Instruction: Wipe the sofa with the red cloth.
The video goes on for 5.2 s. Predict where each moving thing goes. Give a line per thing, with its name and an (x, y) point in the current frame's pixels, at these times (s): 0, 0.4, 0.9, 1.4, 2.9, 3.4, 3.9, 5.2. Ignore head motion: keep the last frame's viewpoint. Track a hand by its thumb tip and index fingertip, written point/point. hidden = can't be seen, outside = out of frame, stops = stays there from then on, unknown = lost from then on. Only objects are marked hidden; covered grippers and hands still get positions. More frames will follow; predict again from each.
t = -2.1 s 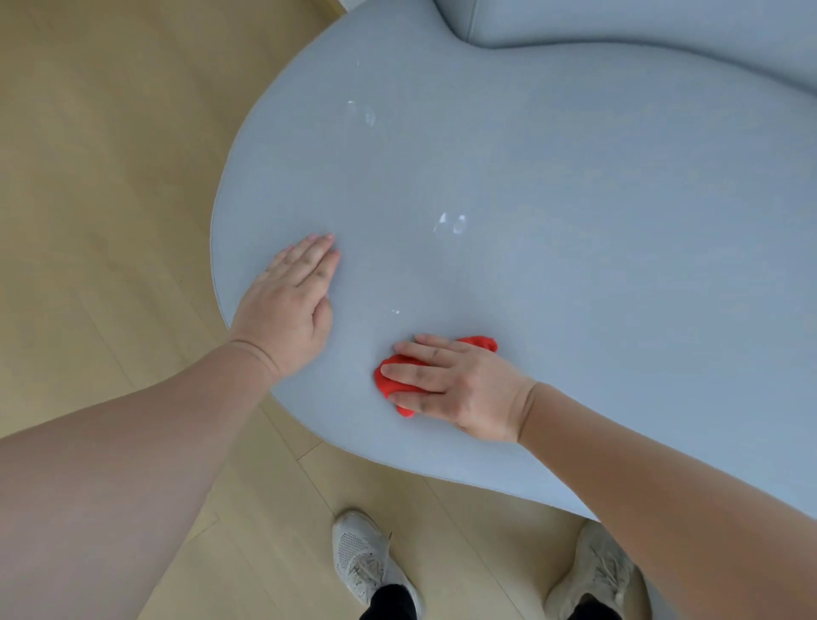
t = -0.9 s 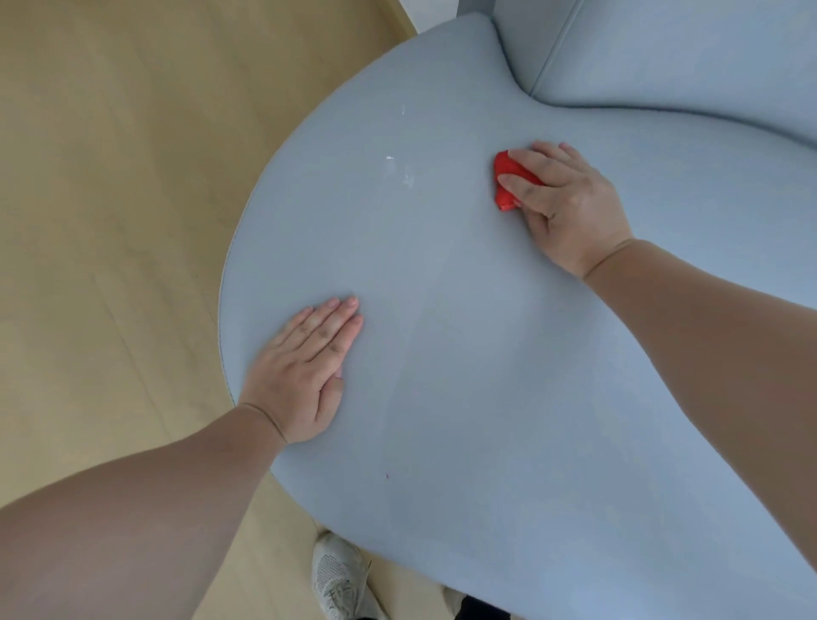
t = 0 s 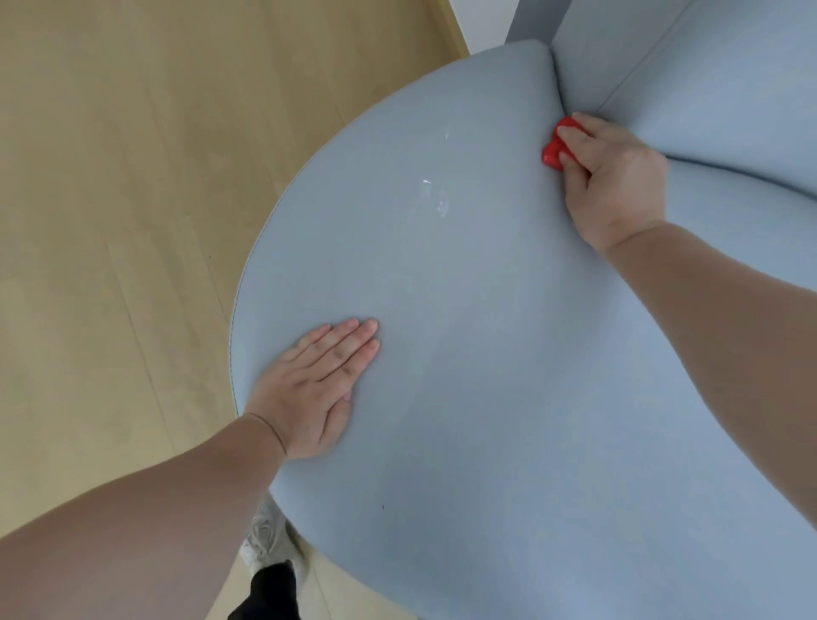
red cloth: (563, 143) (539, 147) (471, 171) (432, 242) (291, 304) (408, 139) (519, 63) (310, 516)
left hand: (344, 379)/(371, 331) (344, 381)/(374, 332) (343, 375)/(375, 328) (327, 376)/(353, 332) (204, 328)/(232, 294) (304, 307)/(312, 261) (313, 307)/(321, 253) (58, 386)/(114, 338)
right hand: (567, 152)/(560, 125) (523, 148)/(519, 129) (447, 189)/(443, 174) (405, 266)/(402, 245) (305, 319)/(281, 317) (419, 152)/(401, 139) (522, 51)/(512, 47) (287, 565)/(274, 560)

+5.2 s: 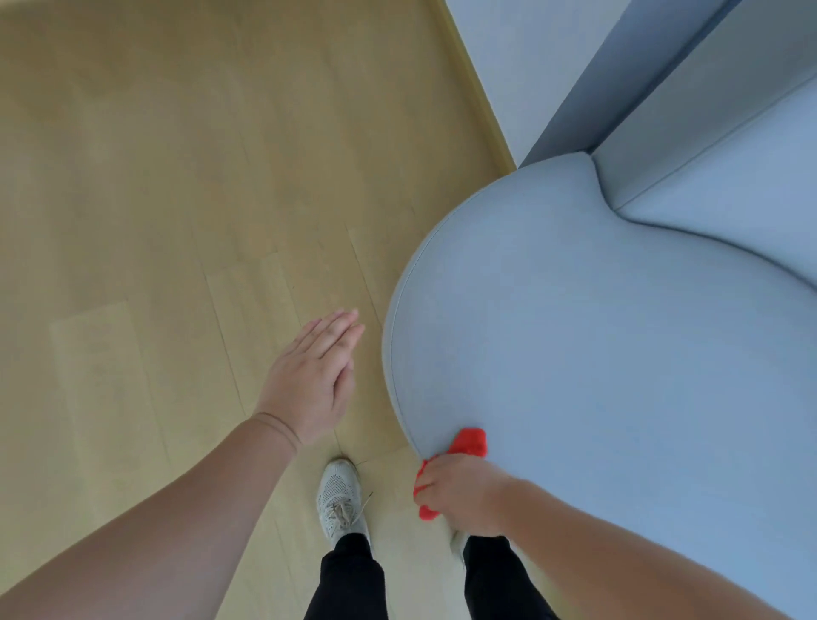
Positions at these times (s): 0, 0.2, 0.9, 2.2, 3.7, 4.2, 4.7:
red cloth: (452, 467) (496, 427) hidden hidden outside outside outside
left hand: (344, 356)/(356, 330) (383, 335)/(400, 300) unknown
right hand: (443, 499)/(426, 500) (495, 401)/(464, 394) unknown

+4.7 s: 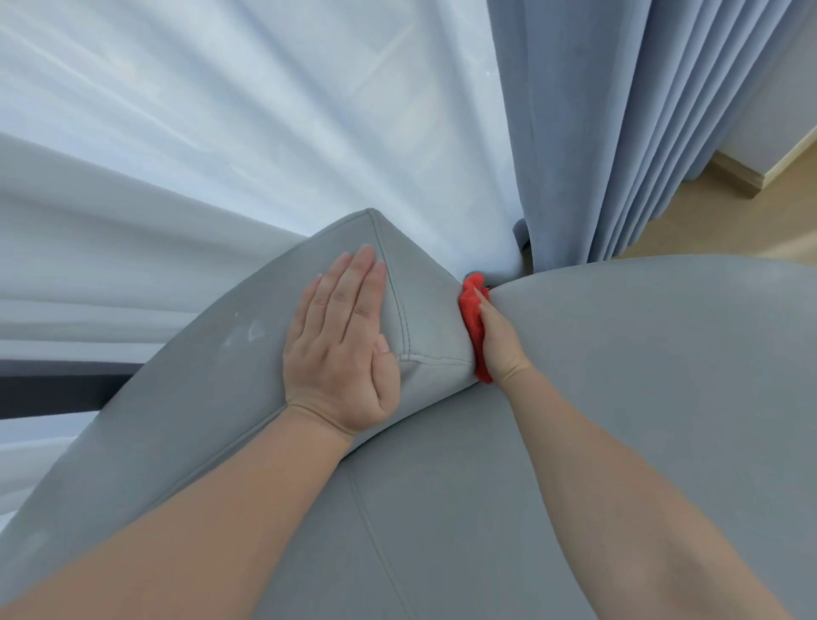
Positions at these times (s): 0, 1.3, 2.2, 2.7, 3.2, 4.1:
red cloth: (475, 320) (286, 321) (228, 344) (229, 356) (192, 388) (67, 508)
left hand: (379, 318)/(375, 252) (268, 513)/(157, 450) (209, 555)/(133, 497) outside outside/(29, 609) outside/(23, 610)
right hand: (473, 299)/(458, 303) (241, 367)/(256, 288) (196, 388)/(206, 306) (194, 396)/(213, 313) (159, 428)/(185, 344) (47, 558)/(57, 483)

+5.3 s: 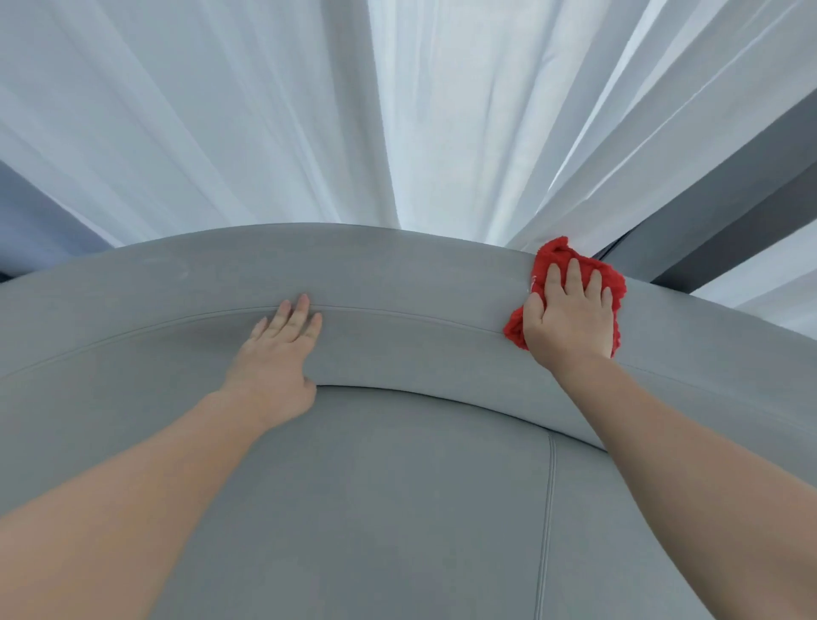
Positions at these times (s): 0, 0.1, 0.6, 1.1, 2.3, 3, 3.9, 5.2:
red cloth: (571, 294) (569, 295) (452, 272) (432, 264) (323, 260) (216, 264) (197, 269) (125, 276)
left hand: (306, 370)/(316, 303) (308, 369)/(319, 303) (306, 375)/(318, 303) (146, 394)/(148, 316) (102, 406)/(115, 324) (110, 405)/(121, 321) outside outside
right hand: (538, 295)/(557, 268) (538, 296)/(558, 269) (420, 277)/(443, 244) (397, 275)/(420, 243) (283, 274)/(316, 237) (168, 281)/(193, 238) (154, 285)/(180, 244) (61, 298)/(125, 251)

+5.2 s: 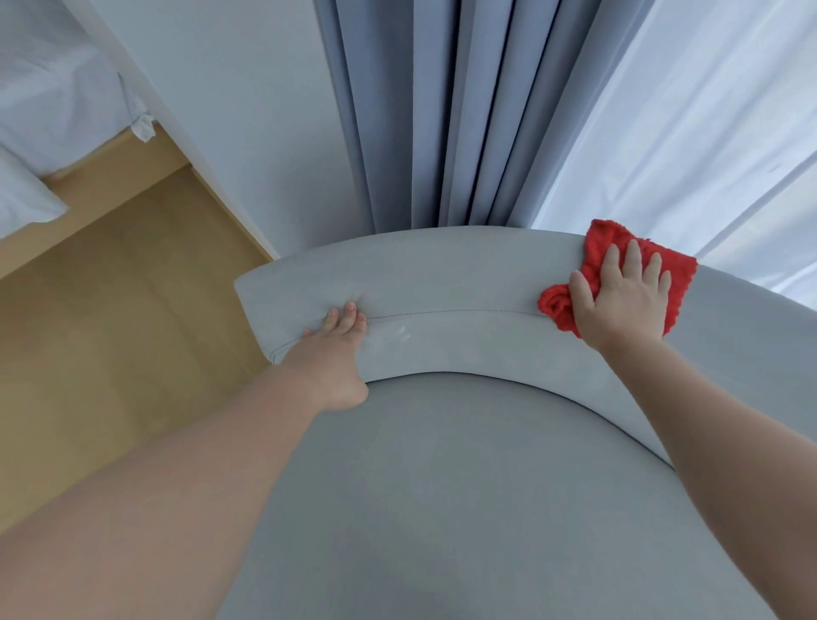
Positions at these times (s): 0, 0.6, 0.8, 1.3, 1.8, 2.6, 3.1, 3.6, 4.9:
red cloth: (625, 279) (499, 261) (504, 259) (409, 268) (288, 291) (281, 312) (315, 350) (246, 472) outside
left hand: (348, 379)/(359, 308) (349, 380)/(362, 309) (354, 380)/(364, 306) (270, 431)/(291, 377) (201, 461)/(219, 413) (172, 489)/(186, 443) (213, 483)/(226, 445) (213, 506)/(207, 446) outside
right hand: (577, 274)/(615, 249) (465, 266)/(488, 231) (470, 265)/(492, 228) (376, 281)/(396, 240) (253, 308)/(273, 262) (276, 360)/(266, 316) (316, 383)/(305, 354) (248, 452)/(248, 443) outside

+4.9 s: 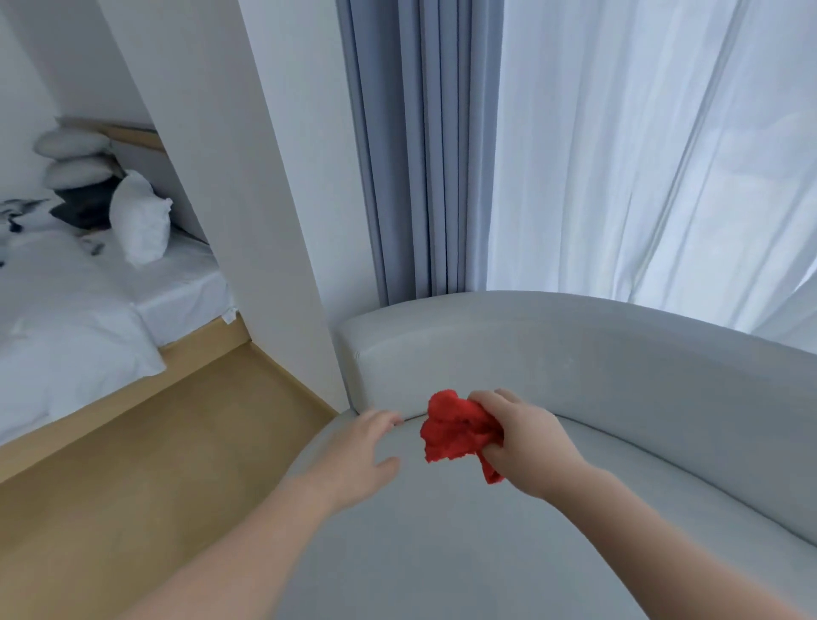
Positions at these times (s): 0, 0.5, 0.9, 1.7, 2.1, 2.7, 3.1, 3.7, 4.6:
red cloth: (460, 431) (426, 472) (421, 453) (375, 359) (375, 400) (384, 411) (387, 375) (387, 352) (403, 404)
left hand: (399, 457)/(404, 416) (384, 519)/(377, 491) (389, 505)/(380, 478) (396, 496)/(392, 466) (396, 496)/(392, 466) (394, 498)/(391, 467) (394, 499)/(392, 468) (396, 502)/(391, 482) (396, 500)/(393, 470)
right hand: (486, 443)/(462, 408) (440, 482)/(433, 463) (430, 466)/(429, 445) (372, 375)/(364, 364) (387, 416)/(370, 411) (396, 423)/(387, 422) (392, 384)/(381, 380) (377, 372)/(376, 357) (417, 418)/(406, 422)

